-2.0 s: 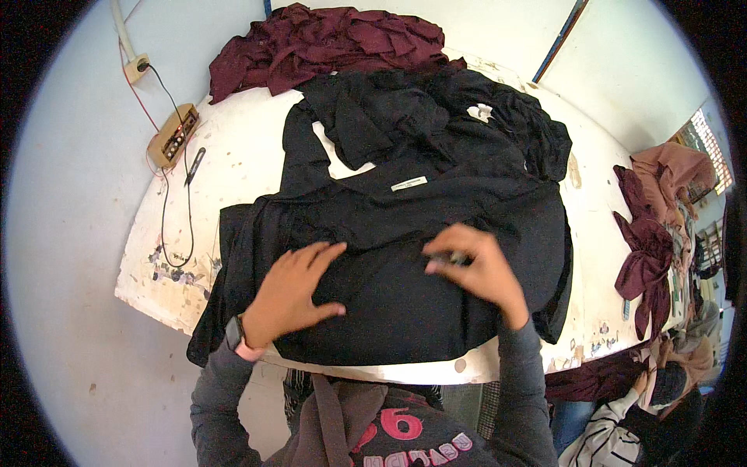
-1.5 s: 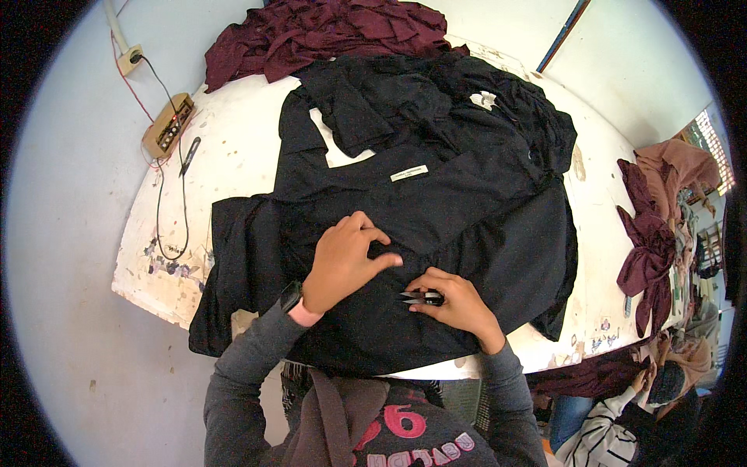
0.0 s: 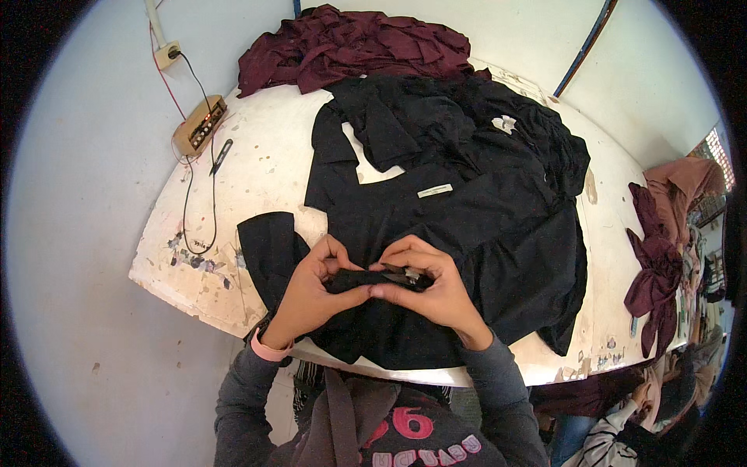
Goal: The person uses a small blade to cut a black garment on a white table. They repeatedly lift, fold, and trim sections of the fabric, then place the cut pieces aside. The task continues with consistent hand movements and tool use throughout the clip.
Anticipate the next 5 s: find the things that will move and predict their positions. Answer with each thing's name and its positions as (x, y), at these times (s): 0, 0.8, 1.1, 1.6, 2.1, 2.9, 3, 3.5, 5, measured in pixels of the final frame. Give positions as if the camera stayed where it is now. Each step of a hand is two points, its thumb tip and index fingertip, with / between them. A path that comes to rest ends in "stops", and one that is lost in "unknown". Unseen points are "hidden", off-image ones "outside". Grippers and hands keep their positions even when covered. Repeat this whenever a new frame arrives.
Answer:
black garment with white label: (432, 257) (433, 255) (436, 250) (430, 264) (434, 267) (427, 269) (427, 265) (428, 263) (407, 287)
small thread snips: (405, 277) (405, 273) (395, 273) hidden hidden (400, 379) (399, 378) (442, 295) (604, 236)
left hand: (371, 292)/(340, 274) (358, 295)/(377, 248) (328, 294)/(333, 255) (240, 315)/(240, 318) (334, 299)/(332, 292) (251, 269)/(253, 258) (318, 241)/(314, 232) (360, 244)/(361, 228) (179, 243)/(176, 235)
right hand: (377, 287)/(379, 262) (374, 278)/(392, 267) (380, 284)/(385, 269) (400, 296)/(410, 317) (401, 305)/(412, 330) (403, 384)/(392, 365) (404, 384)/(393, 365) (422, 296)/(403, 273) (595, 223)/(596, 217)

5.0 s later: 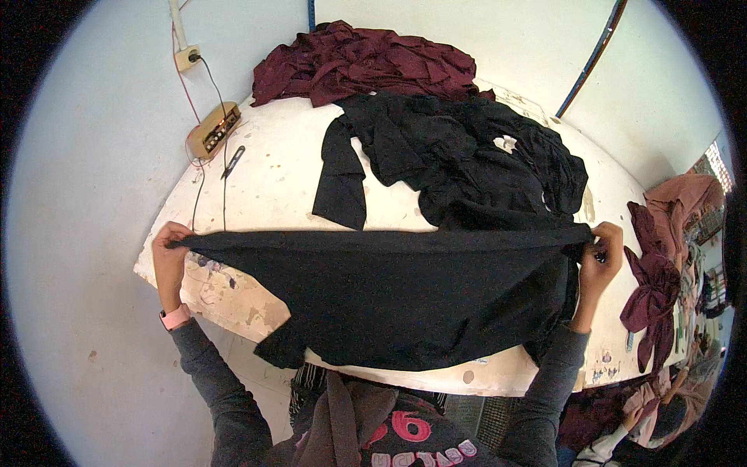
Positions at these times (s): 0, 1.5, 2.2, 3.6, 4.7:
black garment with white label: (409, 292) (480, 297) (474, 306) (478, 291) (477, 292)
small thread snips: (599, 250) (414, 267) (404, 260) (397, 267) (417, 296)
left hand: (189, 240)/(187, 232) (377, 293)/(376, 243) (361, 292)/(344, 230) (361, 268)/(361, 265) (326, 252)/(348, 248)
right hand: (590, 238)/(592, 231) (393, 271)/(416, 260) (379, 273)/(384, 271) (378, 268)/(396, 266) (385, 276)/(385, 262)

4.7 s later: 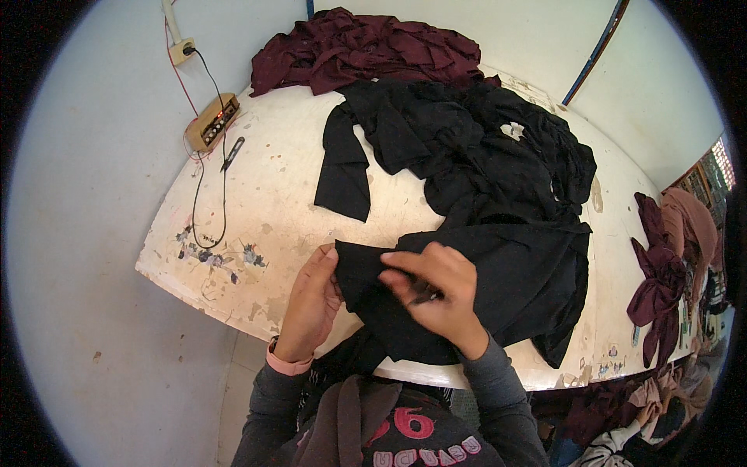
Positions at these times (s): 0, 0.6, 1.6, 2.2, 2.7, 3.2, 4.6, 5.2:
black garment with white label: (484, 286) (479, 295) (459, 304) (457, 309) (464, 284) (464, 277) (454, 296) (415, 304)
small thread snips: (423, 292) (454, 278) (463, 250) (464, 259) (433, 278) (420, 275) (455, 283) (582, 257)
left hand: (328, 246)/(350, 242) (304, 243)/(329, 237) (390, 272)/(381, 279) (394, 276)/(358, 291) (394, 275)/(372, 277) (400, 280)/(371, 285) (337, 248)/(338, 247) (156, 251)/(170, 235)
right hand: (389, 271)/(388, 257) (441, 256)/(442, 257) (429, 247)/(436, 230) (425, 261)/(442, 244) (431, 290)/(444, 273) (427, 284)/(436, 273) (424, 301)/(457, 263) (535, 262)/(558, 222)

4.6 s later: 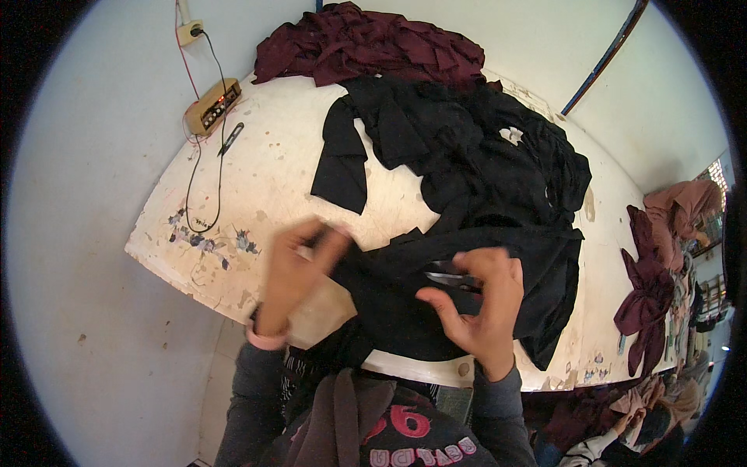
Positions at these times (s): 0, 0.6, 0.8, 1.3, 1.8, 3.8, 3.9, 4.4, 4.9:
black garment with white label: (449, 292) (407, 299) (384, 304) (431, 215) (408, 198) (399, 250) stops
small thread snips: (453, 278) (576, 260) (473, 295) (543, 60) (441, 241) (409, 351) (411, 354) (383, 370) (384, 393)
left hand: (333, 237)/(334, 236) (145, 232)/(160, 216) (144, 240)/(158, 225) (232, 233)/(252, 223) (236, 231)/(241, 239) (311, 340)/(306, 336) (252, 345)/(250, 342) (298, 355)/(286, 323) (340, 320)/(309, 292)
right hand: (420, 295)/(456, 258) (529, 263)/(554, 225) (475, 301)/(475, 271) (557, 85)/(545, 60) (425, 245)/(435, 233) (409, 358)/(400, 344) (408, 360)/(400, 346) (387, 366)/(371, 351) (389, 393)/(369, 378)

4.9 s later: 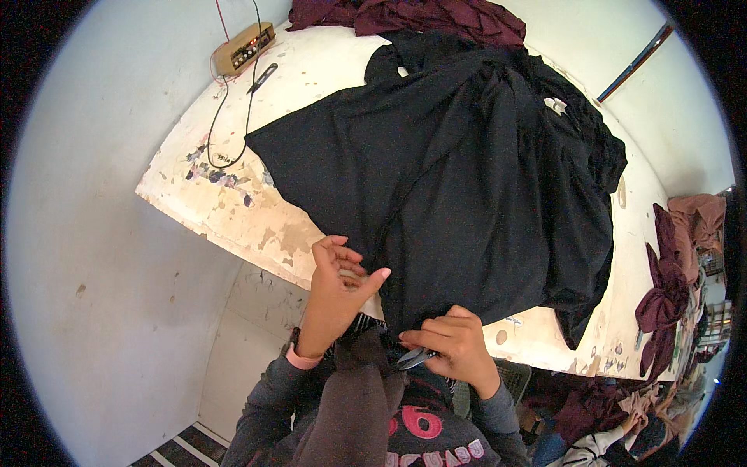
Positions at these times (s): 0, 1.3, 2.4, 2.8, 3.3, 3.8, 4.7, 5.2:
black garment with white label: (449, 198) (458, 200) (431, 201) (452, 198) (436, 200) (472, 207) (471, 213) (473, 214)
small thread snips: (417, 356) (399, 290) (552, 286) (651, 281) (576, 259) (485, 337) (472, 348) (475, 315)
left hand: (376, 268)/(345, 236) (367, 281)/(334, 230) (179, 142)/(181, 123) (139, 141)/(133, 123) (223, 145)/(215, 130) (454, 284)/(463, 292) (447, 302)/(438, 306) (449, 303)/(446, 296)
right hand: (421, 357)/(404, 337) (394, 295)/(397, 277) (543, 288)/(561, 271) (638, 264)/(639, 267) (559, 248)/(568, 253) (478, 325)/(488, 302) (454, 333)/(462, 312) (461, 323)/(479, 307)

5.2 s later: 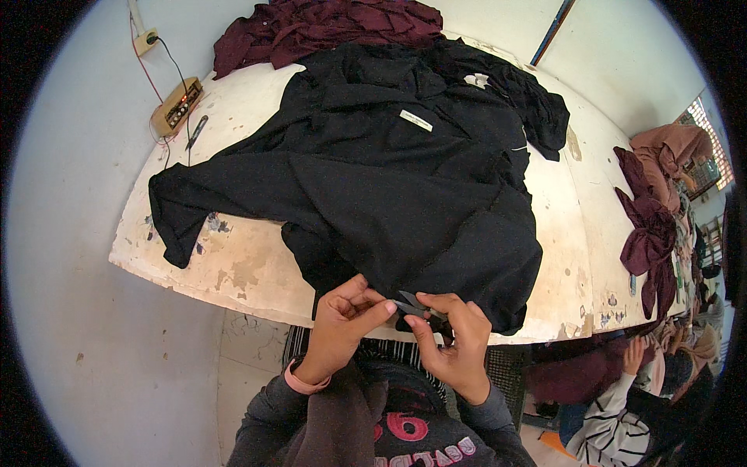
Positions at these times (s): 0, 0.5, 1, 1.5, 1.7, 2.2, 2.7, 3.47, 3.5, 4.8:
black garment with white label: (391, 210) (390, 213) (394, 213) (408, 225) (410, 221) (573, 351) (460, 339) hidden hidden hidden
small thread snips: (418, 308) (415, 313) (420, 311) hidden hidden hidden (621, 315) (448, 95) (472, 95) (488, 180)
black garment with white flower: (494, 85) (494, 85) (494, 85) (494, 85) (494, 85) (494, 85) (494, 85) (494, 85) (489, 82) (386, 127)
left hand: (391, 303)/(387, 296) (393, 308)/(384, 306) (393, 311)/(394, 299) (304, 230)/(307, 194) (328, 193)/(316, 144) (432, 251)/(453, 193) (365, 252)/(356, 205) (255, 137)/(240, 142) (255, 137)/(239, 141) (201, 113)/(212, 120)
right hand: (407, 319)/(419, 299) (406, 322)/(415, 306) (406, 315)/(415, 300) (543, 365)/(557, 326) (516, 332)/(522, 286) (476, 292)/(473, 248) (608, 323)/(613, 310) (439, 109)/(450, 87) (454, 101)/(472, 77) (472, 181)/(475, 166)

